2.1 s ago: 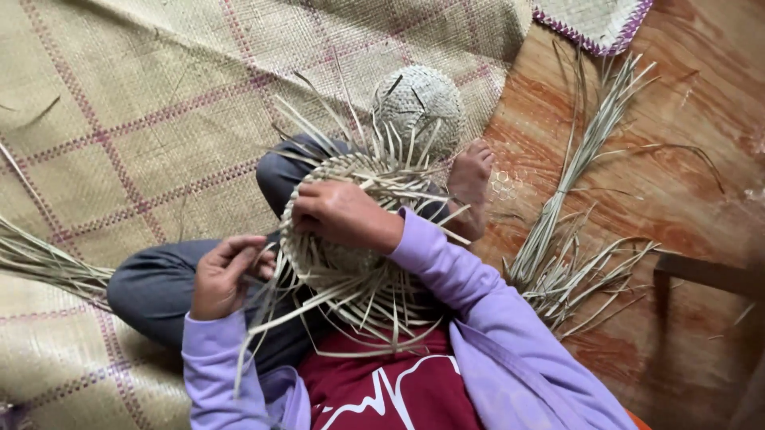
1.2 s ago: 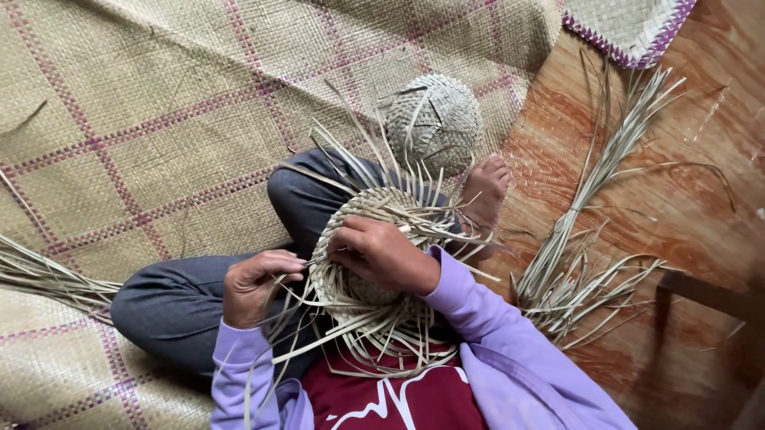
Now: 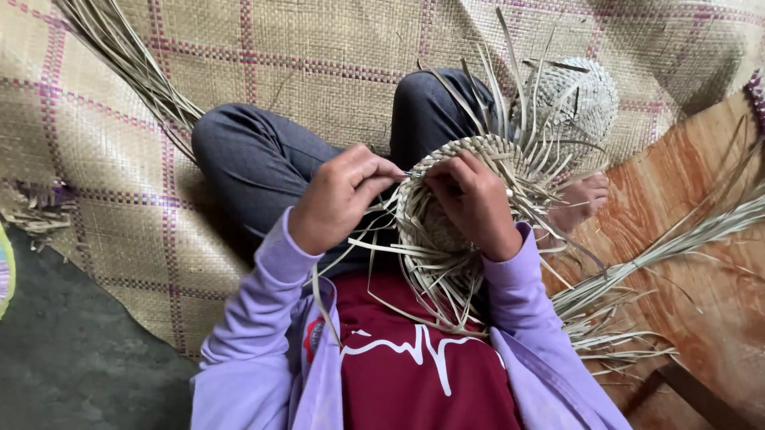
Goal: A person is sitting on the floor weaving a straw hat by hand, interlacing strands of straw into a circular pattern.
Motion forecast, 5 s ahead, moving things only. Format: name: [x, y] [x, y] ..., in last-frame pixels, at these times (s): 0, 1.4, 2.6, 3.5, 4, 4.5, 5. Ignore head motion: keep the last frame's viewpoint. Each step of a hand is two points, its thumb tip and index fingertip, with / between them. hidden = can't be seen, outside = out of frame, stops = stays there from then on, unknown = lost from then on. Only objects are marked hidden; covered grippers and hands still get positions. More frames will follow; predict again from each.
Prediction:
thin flat weaving tool: hidden [417, 182] [466, 183] [438, 186] [423, 187] [419, 182] [418, 180]
left hand: [394, 181]/[400, 178] [407, 187]/[401, 177] [400, 186]/[403, 183] [397, 187]/[398, 180] [390, 191]/[387, 186] [393, 179]/[387, 181] [397, 190]/[389, 187]
right hand: [429, 177]/[433, 172] [424, 184]/[426, 178] [448, 184]/[424, 180] [560, 204]/[561, 203] [429, 174]/[427, 170] [426, 174]/[427, 171] [422, 176]/[421, 172]

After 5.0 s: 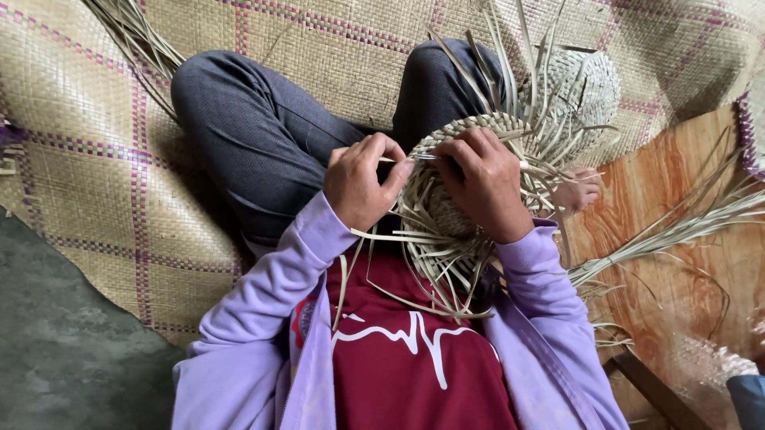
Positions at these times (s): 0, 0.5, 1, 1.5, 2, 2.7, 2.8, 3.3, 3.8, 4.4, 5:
thin flat weaving tool: [433, 156] [489, 157] [502, 174] hidden hidden hidden hidden [446, 152] hidden hidden hidden
left hand: [405, 165]/[398, 161] [413, 163]/[415, 141] [409, 161]/[409, 141] [413, 159]/[412, 141] [414, 156]/[413, 139] [419, 160]/[418, 141] [418, 159]/[416, 138] [391, 160]/[376, 144] [396, 173]/[394, 171] [406, 172]/[401, 166] [408, 168]/[390, 168]
right hand: [437, 153]/[438, 149] [443, 164]/[424, 161] [451, 161]/[432, 147] [453, 162]/[433, 158] [451, 165]/[430, 157] [455, 160]/[439, 157] [457, 163]/[444, 159] [454, 144]/[451, 139] [447, 144]/[455, 142] [444, 145]/[459, 140] [453, 145]/[459, 141]

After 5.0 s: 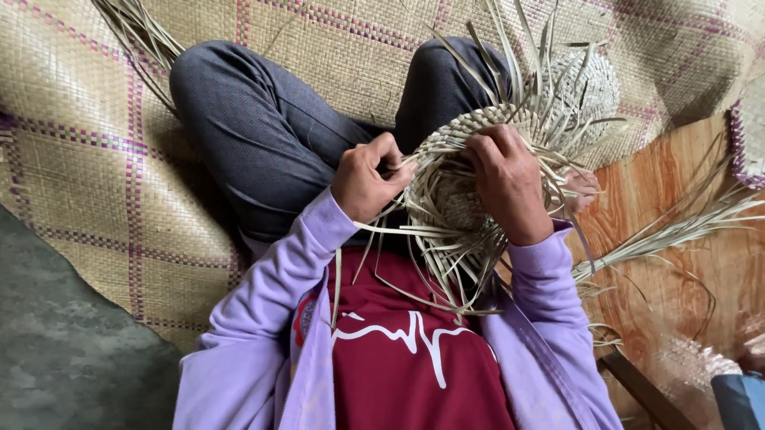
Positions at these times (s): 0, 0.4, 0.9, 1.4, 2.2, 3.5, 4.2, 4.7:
thin flat weaving tool: hidden hidden hidden [495, 156] [483, 150] [444, 148] [446, 132] [450, 129]
left hand: [415, 168]/[397, 167] [419, 176]/[410, 163] [403, 162]/[406, 160] [410, 162]/[412, 160] [413, 167]/[403, 168] [413, 164]/[407, 159] [407, 145]/[401, 122] [412, 141]/[410, 124]
right hand: [462, 146]/[468, 143] [469, 142]/[472, 140] [486, 141]/[487, 142] [447, 147]/[455, 145] [432, 150]/[448, 143] [449, 153]/[451, 139] [443, 134]/[450, 123] [446, 131]/[455, 121]

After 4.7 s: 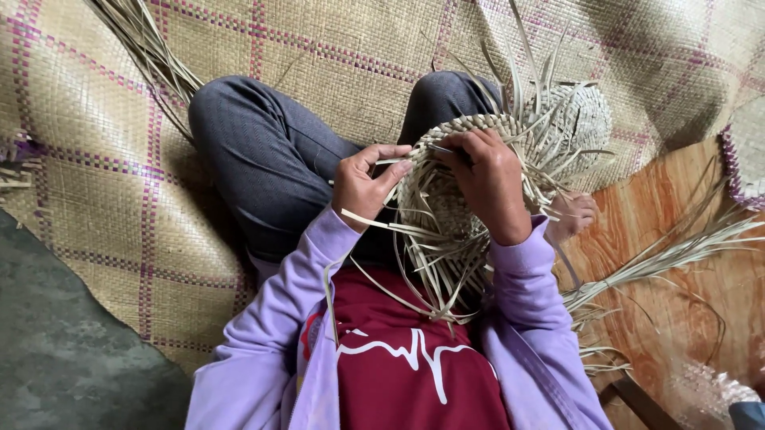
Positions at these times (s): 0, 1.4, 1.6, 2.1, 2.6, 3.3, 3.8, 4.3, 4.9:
thin flat weaving tool: [445, 150] [444, 158] [444, 156] [440, 160] [442, 157] [445, 160] [592, 164] [456, 164] [456, 166]
left hand: [410, 162]/[407, 146] [416, 158]/[413, 153] [411, 153]/[413, 152] [420, 161]/[414, 154] [400, 146]/[415, 146] [423, 161]/[416, 149] [419, 164]/[414, 152] [427, 166]/[422, 154] [423, 147]/[425, 151]
right hand: [441, 153]/[449, 144] [449, 163]/[452, 152] [450, 162]/[452, 151] [452, 163]/[450, 153] [451, 163]/[451, 153] [450, 166]/[452, 156] [555, 146]/[545, 124] [448, 166]/[449, 150] [446, 167]/[453, 150]

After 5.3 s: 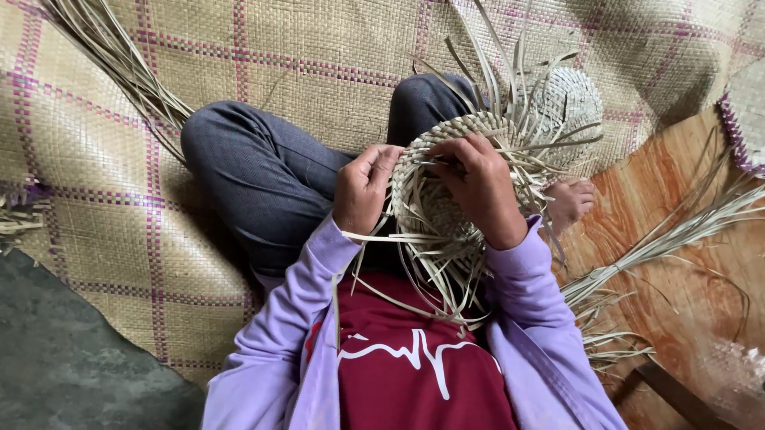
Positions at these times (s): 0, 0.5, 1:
left hand: [394, 152]/[405, 155] [413, 163]/[407, 152] [413, 167]/[407, 154]

